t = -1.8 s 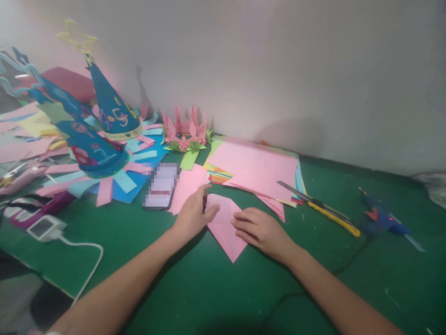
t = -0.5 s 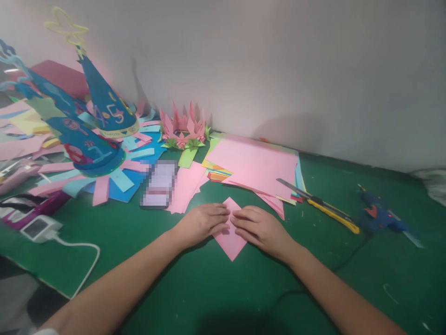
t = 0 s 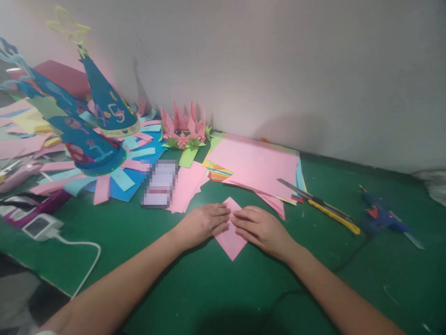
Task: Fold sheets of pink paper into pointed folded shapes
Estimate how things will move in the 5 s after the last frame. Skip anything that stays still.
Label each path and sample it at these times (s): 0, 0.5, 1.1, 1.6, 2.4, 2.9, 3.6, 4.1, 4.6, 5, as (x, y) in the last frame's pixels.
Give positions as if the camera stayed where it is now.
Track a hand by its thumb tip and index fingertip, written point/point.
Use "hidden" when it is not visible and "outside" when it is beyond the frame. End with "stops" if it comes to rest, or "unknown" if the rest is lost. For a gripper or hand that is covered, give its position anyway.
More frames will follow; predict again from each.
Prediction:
left hand: (230, 226)/(232, 222) (229, 224)/(232, 221) (224, 218)/(233, 206) (218, 212)/(230, 207) (212, 219)/(218, 218) (207, 216)/(219, 217) (220, 213)/(229, 209) (224, 211)/(228, 210) (225, 211)/(228, 209) (231, 216)/(230, 214)
right hand: (238, 230)/(230, 222) (238, 230)/(229, 223) (238, 229)/(229, 224) (238, 229)/(228, 224) (237, 230)/(228, 224) (237, 230)/(227, 223) (238, 230)/(227, 224) (239, 231)/(228, 225) (242, 218)/(237, 208) (248, 207)/(242, 199)

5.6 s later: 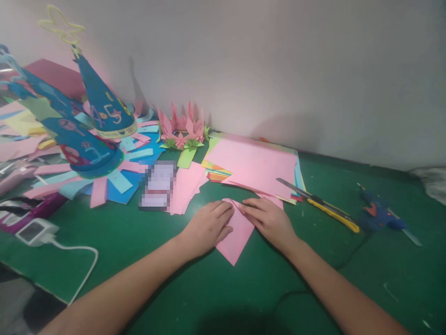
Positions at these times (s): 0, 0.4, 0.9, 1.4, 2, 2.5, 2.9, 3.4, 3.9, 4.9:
left hand: (232, 228)/(237, 215) (232, 226)/(235, 214) (232, 227)/(236, 213) (231, 227)/(233, 207) (231, 226)/(233, 206) (231, 227)/(232, 206) (230, 225)/(233, 208) (230, 225)/(236, 211) (230, 225)/(238, 209) (227, 223)/(234, 211)
right hand: (247, 211)/(238, 207) (247, 213)/(238, 210) (247, 212)/(238, 209) (248, 211)/(239, 208) (248, 212)/(238, 208) (246, 213)/(239, 211) (246, 213)/(240, 212) (248, 215)/(239, 213) (249, 212)/(234, 204) (238, 209)/(227, 202)

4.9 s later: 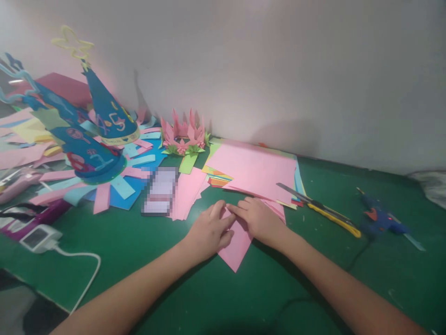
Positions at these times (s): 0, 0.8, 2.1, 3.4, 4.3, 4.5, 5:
left hand: (228, 229)/(235, 217) (231, 231)/(238, 217) (229, 229)/(234, 217) (212, 211)/(211, 205) (217, 219)/(218, 223) stops
right hand: (239, 214)/(228, 208) (247, 216)/(245, 210) (241, 224)/(233, 226) (241, 224)/(228, 217) (241, 224)/(228, 214) stops

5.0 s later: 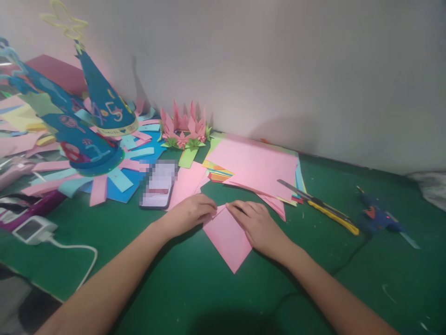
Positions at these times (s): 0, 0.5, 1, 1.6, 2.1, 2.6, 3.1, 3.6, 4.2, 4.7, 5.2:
left hand: (214, 214)/(216, 218) (214, 215)/(215, 222) (211, 216)/(213, 225) (219, 213)/(220, 219) (202, 213)/(203, 223) (213, 204)/(207, 209) (219, 215)/(220, 219) (225, 221)/(226, 223) (232, 241)/(226, 219) (230, 243)/(219, 224) (230, 245)/(222, 227)
right hand: (242, 219)/(226, 207) (242, 219)/(227, 207) (242, 219)/(227, 207) (242, 217)/(229, 205) (243, 218)/(229, 205) (243, 218)/(229, 205) (247, 218)/(231, 202) (245, 219)/(231, 206) (247, 213)/(234, 204) (244, 215)/(241, 213) (245, 217)/(237, 208)

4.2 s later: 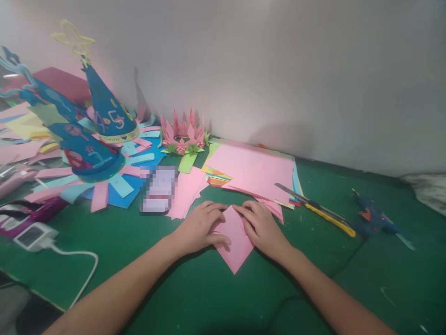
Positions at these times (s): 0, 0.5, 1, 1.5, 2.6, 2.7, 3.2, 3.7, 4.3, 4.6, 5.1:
folded pink paper: (233, 238) (233, 238) (235, 239) (235, 240) (234, 220) (230, 222) (229, 226) (228, 227) stops
left hand: (231, 244)/(225, 223) (229, 247)/(219, 228) (230, 248)/(222, 230) (231, 250)/(223, 232) (206, 209)/(211, 206) (204, 211)/(211, 219) (211, 238)/(215, 233) (232, 252)/(228, 210) (226, 246)/(229, 209) (222, 237)/(230, 209) (215, 232)/(228, 214)
right hand: (246, 217)/(233, 208) (243, 219)/(240, 217) (244, 220)/(236, 212) (245, 219)/(240, 205) (258, 215)/(249, 214) (259, 218)/(247, 219) (253, 225)/(244, 231) (227, 242)/(236, 233) (228, 242)/(236, 242) (223, 256)/(234, 254) (224, 264)/(233, 252)

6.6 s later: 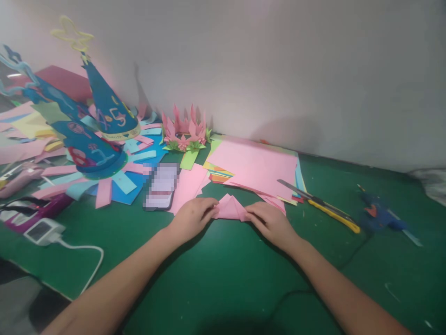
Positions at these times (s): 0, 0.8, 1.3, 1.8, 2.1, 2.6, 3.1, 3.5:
folded pink paper: (229, 209) (228, 208) (227, 208) (228, 208) (231, 207) (239, 202) stops
left hand: (217, 211)/(219, 209) (219, 210)/(218, 212) (209, 213)/(214, 214) (216, 213)/(214, 206) (218, 214)/(214, 213) (222, 203)/(214, 198) (219, 200)/(212, 195) (219, 202)/(214, 198)
right hand: (248, 214)/(243, 217) (245, 210)/(237, 208) (246, 211)/(236, 205) (245, 209)/(237, 202) (242, 210)/(239, 205) (245, 209)/(244, 206) (244, 212)/(245, 211) (245, 212)/(249, 213)

